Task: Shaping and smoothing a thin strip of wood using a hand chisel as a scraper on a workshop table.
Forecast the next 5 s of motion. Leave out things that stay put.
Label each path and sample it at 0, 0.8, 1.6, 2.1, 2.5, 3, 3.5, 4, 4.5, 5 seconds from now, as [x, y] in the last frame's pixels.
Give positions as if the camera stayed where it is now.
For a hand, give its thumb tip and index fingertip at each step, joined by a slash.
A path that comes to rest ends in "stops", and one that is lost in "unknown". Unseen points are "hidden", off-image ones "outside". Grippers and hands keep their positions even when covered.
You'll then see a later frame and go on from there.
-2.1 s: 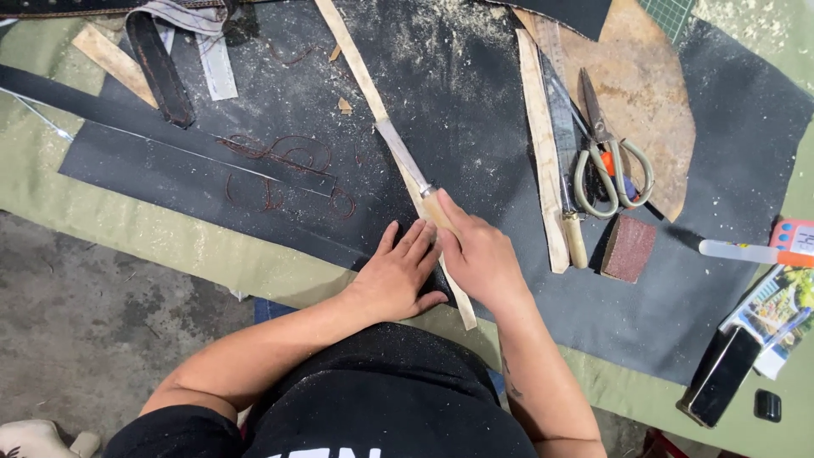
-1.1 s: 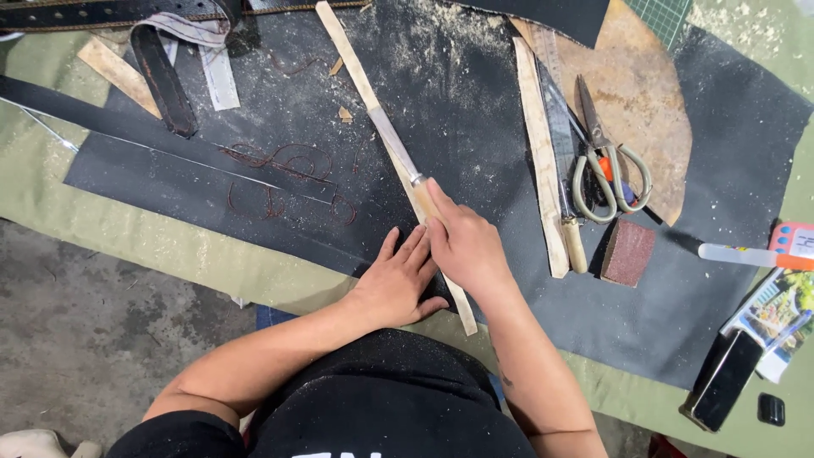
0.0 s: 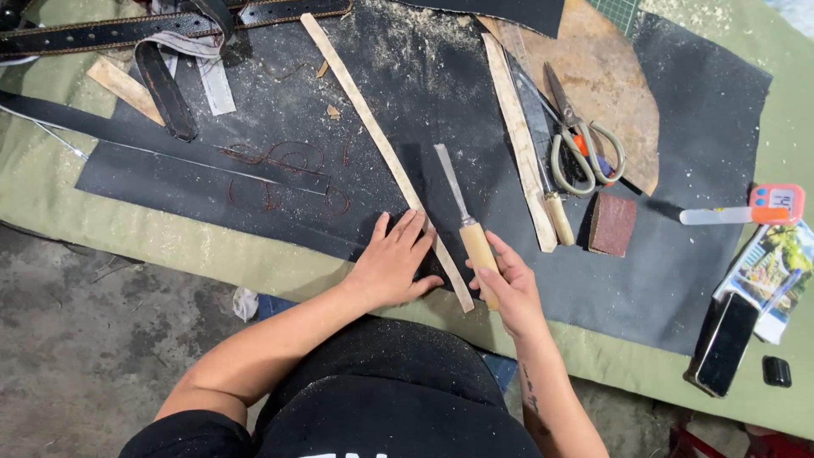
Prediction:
wooden-handled chisel: [467, 223] [479, 268] [477, 267] [479, 266] [478, 264] [480, 260] [481, 258] [474, 260] stops
thin pale wood strip: [393, 160] [395, 168] [401, 180] [401, 175] [399, 173] [392, 163] [385, 151] [384, 145] [380, 141] [380, 139]
left hand: [442, 283]/[432, 230] [450, 317]/[451, 270] [449, 308]/[446, 259] [456, 306]/[461, 272] [456, 290]/[463, 280] [456, 291]/[461, 285] [461, 299]/[458, 280] [449, 293]/[448, 255] [449, 288]/[443, 243] [447, 289]/[443, 242]
right hand: [481, 269]/[487, 233] [516, 327]/[494, 275] [502, 307]/[492, 264] [503, 306]/[492, 263] [504, 305]/[493, 261] [508, 301]/[493, 260] [509, 300]/[493, 258] [489, 306]/[486, 262] [501, 309]/[493, 269] [496, 300]/[492, 265]

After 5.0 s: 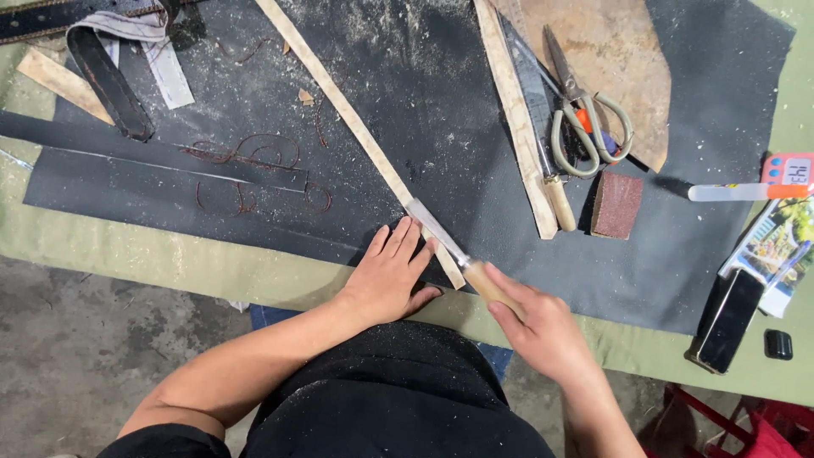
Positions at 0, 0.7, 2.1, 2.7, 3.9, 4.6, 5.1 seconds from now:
wooden-handled chisel: [467, 265] [445, 240] [429, 221] [402, 190] [411, 182] [455, 243] [467, 265]
thin pale wood strip: [359, 130] [358, 127] [365, 141] [371, 153] [379, 155] [369, 140] [362, 133]
right hand: [492, 305]/[487, 266] [468, 279]/[463, 240] [452, 260]/[446, 220] [429, 228]/[419, 189] [433, 227]/[429, 185] [474, 289]/[478, 241] [490, 308]/[485, 269]

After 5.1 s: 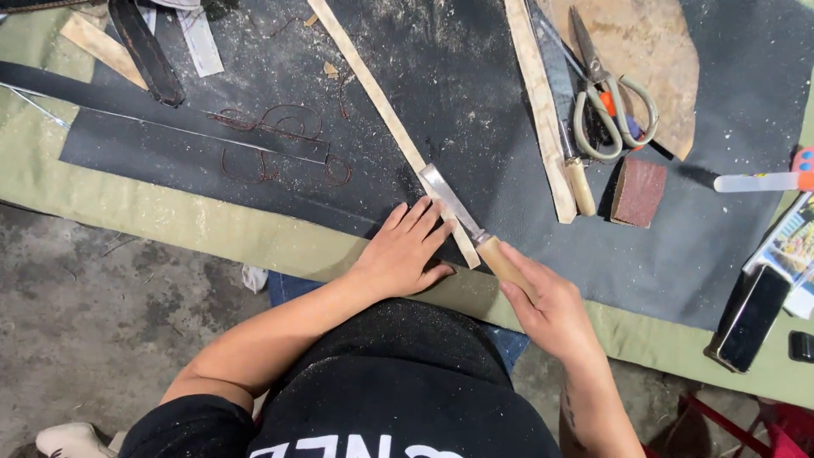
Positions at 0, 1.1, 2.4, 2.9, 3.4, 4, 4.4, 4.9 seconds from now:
wooden-handled chisel: [482, 239] [445, 200] [446, 195] [428, 168] [419, 146] [415, 142] [412, 139] [407, 136]
right hand: [503, 282]/[500, 243] [465, 239]/[462, 201] [469, 236]/[465, 199] [452, 210]/[448, 173] [440, 188]/[436, 150] [436, 183]/[433, 146] [432, 180]/[430, 142] [427, 177]/[425, 139]

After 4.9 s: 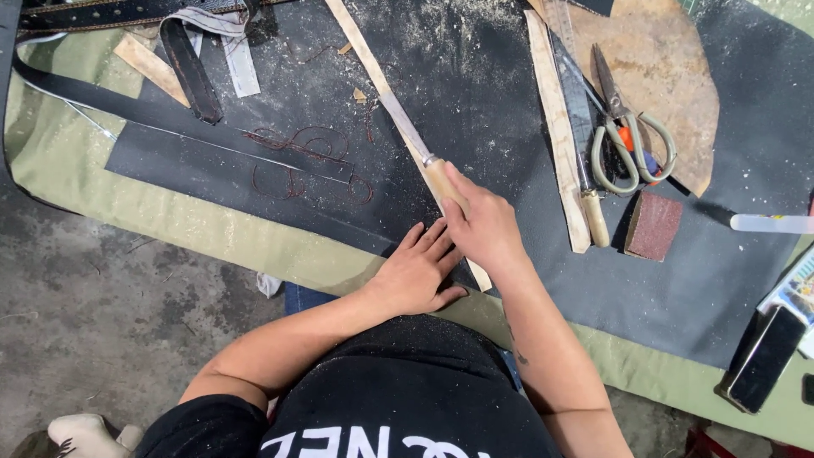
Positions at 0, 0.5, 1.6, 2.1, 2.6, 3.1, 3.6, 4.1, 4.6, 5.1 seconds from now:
wooden-handled chisel: [430, 160] [463, 152] [514, 209] [517, 208] [535, 203] [534, 202] [530, 202] [535, 197] [547, 203] [483, 226]
thin pale wood strip: [402, 127] [402, 125] [415, 146] [407, 152] [336, 59] [372, 79] [383, 41] [435, 188] [453, 211] [451, 207]
left hand: [465, 292]/[465, 247] [465, 294]/[465, 242] [403, 149]/[420, 145] [403, 149]/[410, 141] [340, 51]/[328, 67] [366, 96]/[390, 67] [387, 83]/[398, 52] [415, 165]/[415, 132] [467, 266]/[478, 251] [461, 252]/[458, 206]
right hand: [447, 201]/[447, 164] [473, 203]/[485, 162] [510, 253]/[535, 227] [512, 253]/[538, 227] [526, 252]/[552, 227] [525, 250]/[551, 225] [521, 250]/[548, 225] [527, 246]/[555, 221] [551, 247]/[559, 218] [494, 273]/[500, 229]

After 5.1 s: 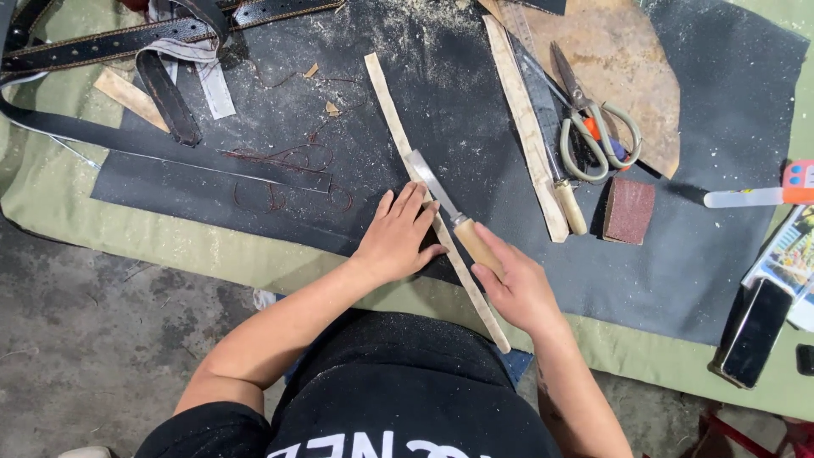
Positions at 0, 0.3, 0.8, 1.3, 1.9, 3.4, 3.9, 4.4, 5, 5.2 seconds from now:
wooden-handled chisel: [459, 221] [456, 221] [465, 222] [463, 226] [445, 211] [447, 214] [444, 202] [442, 192] [437, 181] [438, 186]
thin pale wood strip: [429, 206] [428, 203] [425, 199] [429, 203] [431, 210] [435, 220] [435, 221] [438, 222] [434, 215] [433, 214]
right hand: [473, 265]/[475, 223] [472, 263]/[468, 224] [482, 263]/[478, 223] [480, 264]/[477, 224] [461, 247]/[462, 210] [462, 253]/[463, 214] [461, 242]/[462, 203] [458, 229]/[459, 192] stops

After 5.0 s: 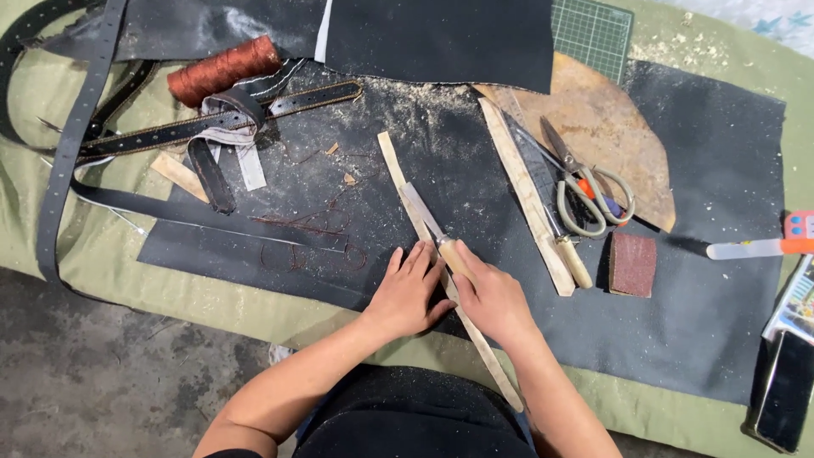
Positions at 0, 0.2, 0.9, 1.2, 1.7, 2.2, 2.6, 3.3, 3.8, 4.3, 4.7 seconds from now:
wooden-handled chisel: [443, 240] [444, 245] [432, 226] [442, 243] [463, 279] [470, 285] [462, 279] [466, 277] [457, 265] [450, 259] [451, 264]
thin pale wood strip: [441, 272] [441, 271] [439, 265] [439, 269] [431, 257] [429, 253] [428, 251] [428, 254] [433, 260] stops
right hand: [458, 277]/[459, 243] [460, 282]/[461, 248] [448, 262]/[447, 227] [457, 278]/[456, 242] [484, 313]/[478, 278] [495, 322]/[488, 290] [484, 314]/[478, 279] [490, 311]/[485, 279] [475, 298]/[471, 266] stops

